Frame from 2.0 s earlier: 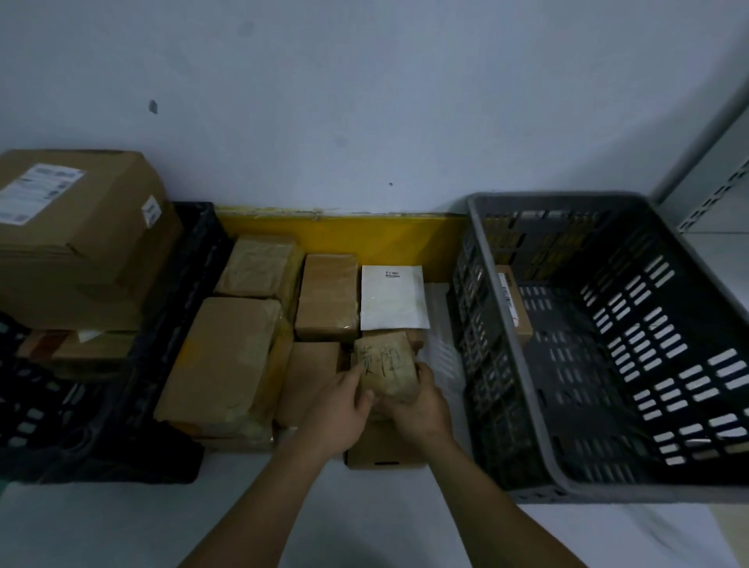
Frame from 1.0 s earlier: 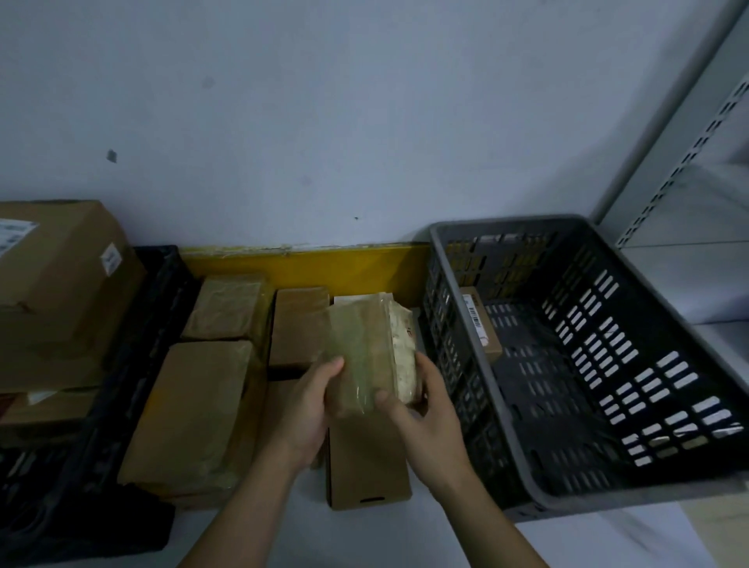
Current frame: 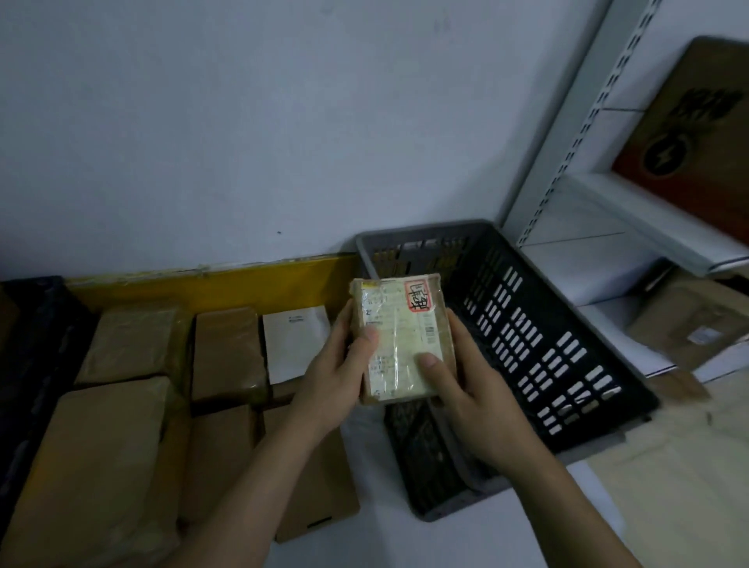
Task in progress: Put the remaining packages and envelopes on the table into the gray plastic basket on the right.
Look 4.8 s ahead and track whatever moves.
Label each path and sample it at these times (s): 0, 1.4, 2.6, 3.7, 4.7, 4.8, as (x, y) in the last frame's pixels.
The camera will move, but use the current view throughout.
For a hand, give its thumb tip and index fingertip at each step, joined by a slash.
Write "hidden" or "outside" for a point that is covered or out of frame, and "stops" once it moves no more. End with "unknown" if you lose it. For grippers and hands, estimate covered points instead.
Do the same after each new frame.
small tape-wrapped box with pale label: (401, 337) (426, 307) hidden (436, 307) stops
flat brown mailer box with white label: (316, 480) (316, 480) (316, 480) (316, 480) (307, 396) (305, 397)
left hand: (371, 328)/(371, 303) (438, 314)/(389, 278) (397, 310)/(357, 292) (289, 494)/(266, 463) (314, 397)/(306, 394) (296, 397)/(292, 390)
right hand: (426, 357)/(443, 307) (434, 307)/(432, 292) (419, 298)/(422, 269) (325, 491)/(339, 436) (313, 428)/(308, 396) (319, 431)/(305, 405)

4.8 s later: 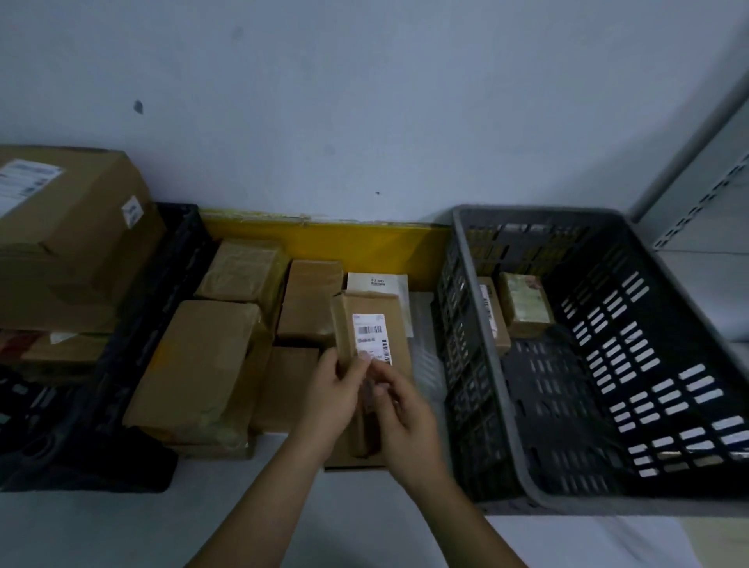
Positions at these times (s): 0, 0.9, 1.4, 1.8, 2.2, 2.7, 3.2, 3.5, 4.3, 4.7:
flat brown mailer box with white label: (372, 354) (481, 340) (560, 363) (507, 400) (485, 411) (485, 413) (528, 423) stops
flat brown mailer box with handwriting above label: (349, 454) (349, 454) (349, 454) (349, 454) (349, 454) (349, 454) (349, 454) (349, 454) (340, 398) (342, 381)
left hand: (364, 352)/(361, 345) (443, 303)/(450, 299) (521, 351)/(495, 303) (523, 359)/(487, 303) (518, 358)/(485, 303) (518, 353)/(485, 303) (393, 364)/(364, 330) (343, 400)/(324, 355) (322, 435)/(313, 390) (338, 390)/(335, 382)
right hand: (379, 390)/(371, 362) (525, 351)/(559, 293) (597, 370)/(603, 314) (537, 422)/(515, 364) (503, 426)/(494, 395) (506, 415)/(503, 381) (471, 323)/(483, 293) (381, 375)/(407, 333) (363, 426)/(386, 392) (369, 408)/(377, 377)

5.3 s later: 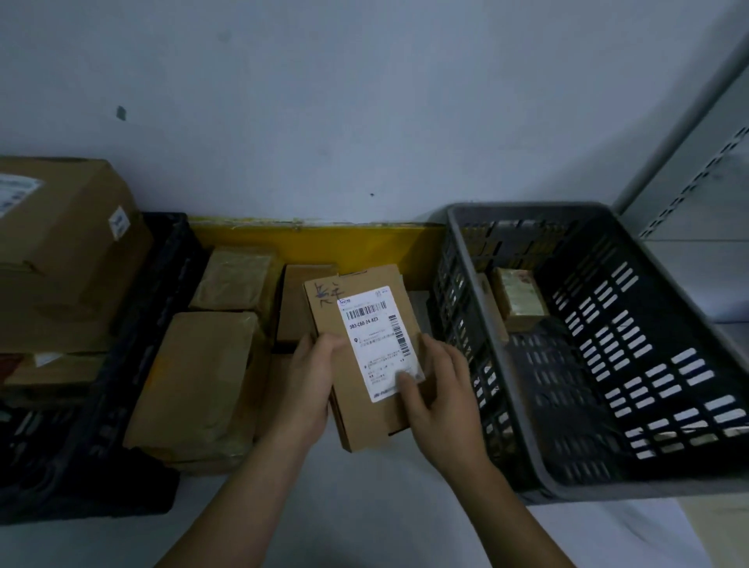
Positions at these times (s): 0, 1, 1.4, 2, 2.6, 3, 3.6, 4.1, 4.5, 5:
flat brown mailer box with handwriting above label: (366, 355) (603, 309) (541, 380) (503, 402) (524, 393) stops
white envelope: (375, 305) (375, 305) (375, 305) (375, 305) (375, 305) (375, 305) (375, 305) (374, 308) (373, 267) (376, 269)
left hand: (347, 338)/(350, 330) (521, 327)/(476, 274) (539, 354)/(482, 303) (526, 355)/(482, 304) (480, 338)/(432, 303) (383, 351)/(352, 314) (356, 350)/(339, 315) (350, 352)/(336, 325) (378, 289)/(363, 279) (357, 292)/(365, 285)
right hand: (405, 376)/(423, 339) (625, 328)/(639, 271) (554, 387)/(538, 334) (512, 422)/(502, 367) (513, 330)/(518, 295) (447, 307)/(459, 268) (384, 341)/(407, 318) (390, 336)/(410, 320) (393, 303)/(392, 302) (413, 308)/(431, 279)

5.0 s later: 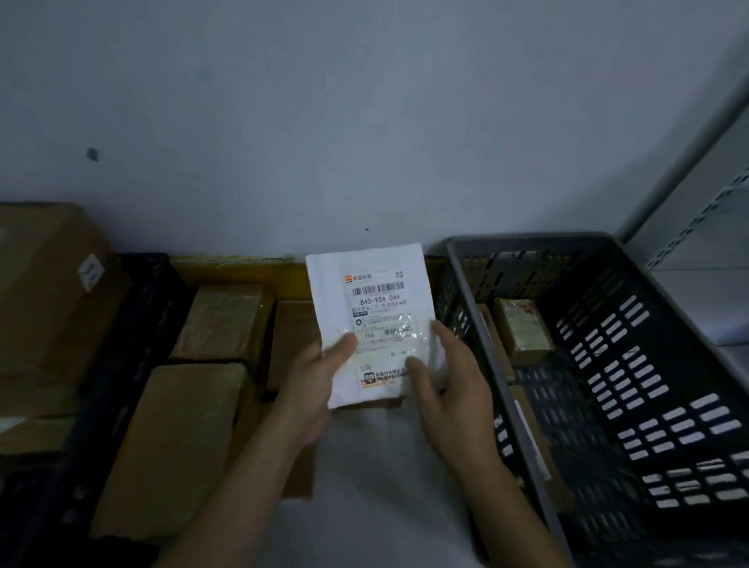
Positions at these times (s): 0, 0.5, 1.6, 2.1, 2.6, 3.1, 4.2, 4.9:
white envelope: (374, 323) (472, 317) (492, 330) (500, 334) stops
flat brown mailer box with red-edged stickers: (374, 403) (374, 403) (374, 403) (374, 403) (374, 403) (374, 403) (366, 315) (372, 333)
left hand: (354, 344)/(363, 333) (409, 338)/(390, 309) (507, 361)/(465, 311) (499, 357)/(453, 315) (397, 360)/(362, 319) (349, 394)/(327, 357) (366, 323)/(358, 318) (339, 344)/(346, 328)
right hand: (416, 362)/(434, 328) (512, 365)/(529, 321) (476, 364)/(494, 335) (478, 356)/(492, 326) (463, 297)/(478, 268) (393, 383)/(415, 350) (368, 364)/(382, 341) (402, 375)/(434, 328)

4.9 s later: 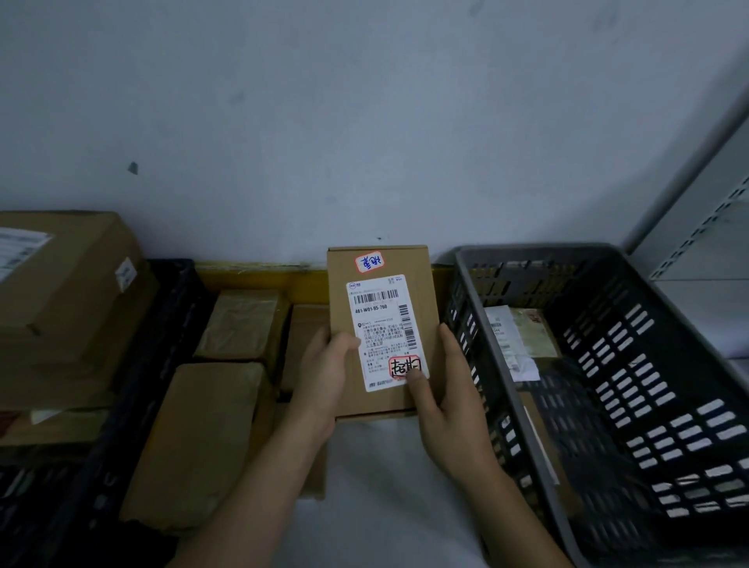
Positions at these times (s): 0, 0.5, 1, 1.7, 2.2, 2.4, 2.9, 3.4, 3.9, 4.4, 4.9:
flat brown mailer box with red-edged stickers: (385, 331) (534, 327) (582, 422) (520, 446) (549, 445) (549, 445) (549, 445) (549, 445) (549, 445) (549, 445) hidden
flat brown mailer box with white label: (384, 366) (384, 366) (384, 366) (384, 366) (384, 366) (384, 366) (384, 366) (374, 364) (382, 340) (373, 313) (415, 319)
left hand: (354, 342)/(360, 328) (461, 338)/(418, 295) (559, 412)/(510, 348) (547, 427)/(494, 363) (489, 398)/(438, 349) (427, 390)/(387, 345) (353, 389)/(328, 354) (346, 404)/(327, 371) (355, 369)/(336, 356) (361, 317)/(360, 302) (395, 315)/(386, 295)
right hand: (413, 372)/(443, 329) (575, 365)/(611, 308) (614, 435)/(596, 388) (542, 487)/(522, 422) (533, 375)/(534, 333) (485, 360)/(489, 316) (396, 392)/(421, 362) (383, 402)/(402, 400) (393, 369)/(404, 358) (406, 358)/(418, 331) (449, 343)/(462, 288)

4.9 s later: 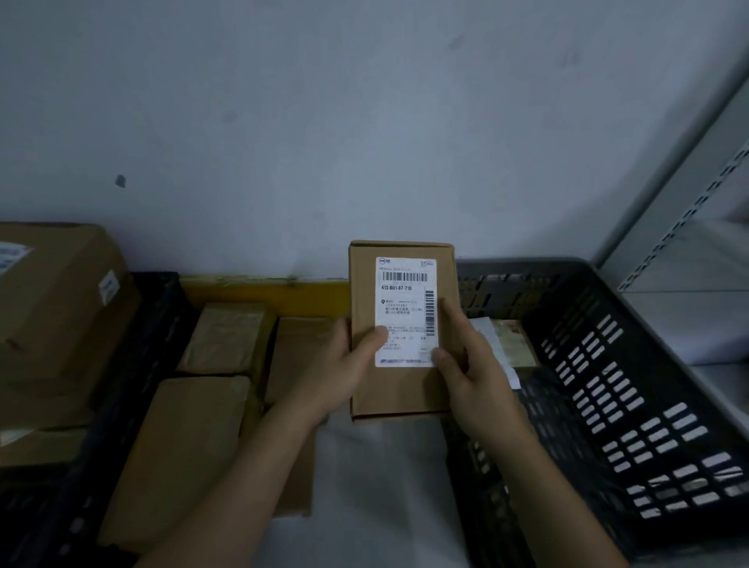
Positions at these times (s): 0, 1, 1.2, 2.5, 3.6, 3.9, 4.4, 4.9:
flat brown mailer box with white label: (404, 329) (533, 439) (512, 447) (538, 465) stops
large cardboard box with yellow tape: (176, 457) (176, 457) (176, 457) (176, 457) (262, 384) (302, 358) (318, 353) (449, 335)
left hand: (383, 326)/(374, 307) (540, 423)/(484, 367) (535, 423)/(482, 369) (297, 431)/(254, 391) (212, 419)/(225, 386) (266, 381)/(232, 334) (292, 378)/(282, 347) (376, 343)/(352, 304)
right hand: (436, 352)/(447, 300) (545, 443)/(537, 388) (527, 459)/(518, 398) (333, 432)/(349, 373) (278, 431)/(287, 394) (282, 437)/(348, 367) (355, 398)/(374, 363) (488, 378)/(494, 341)

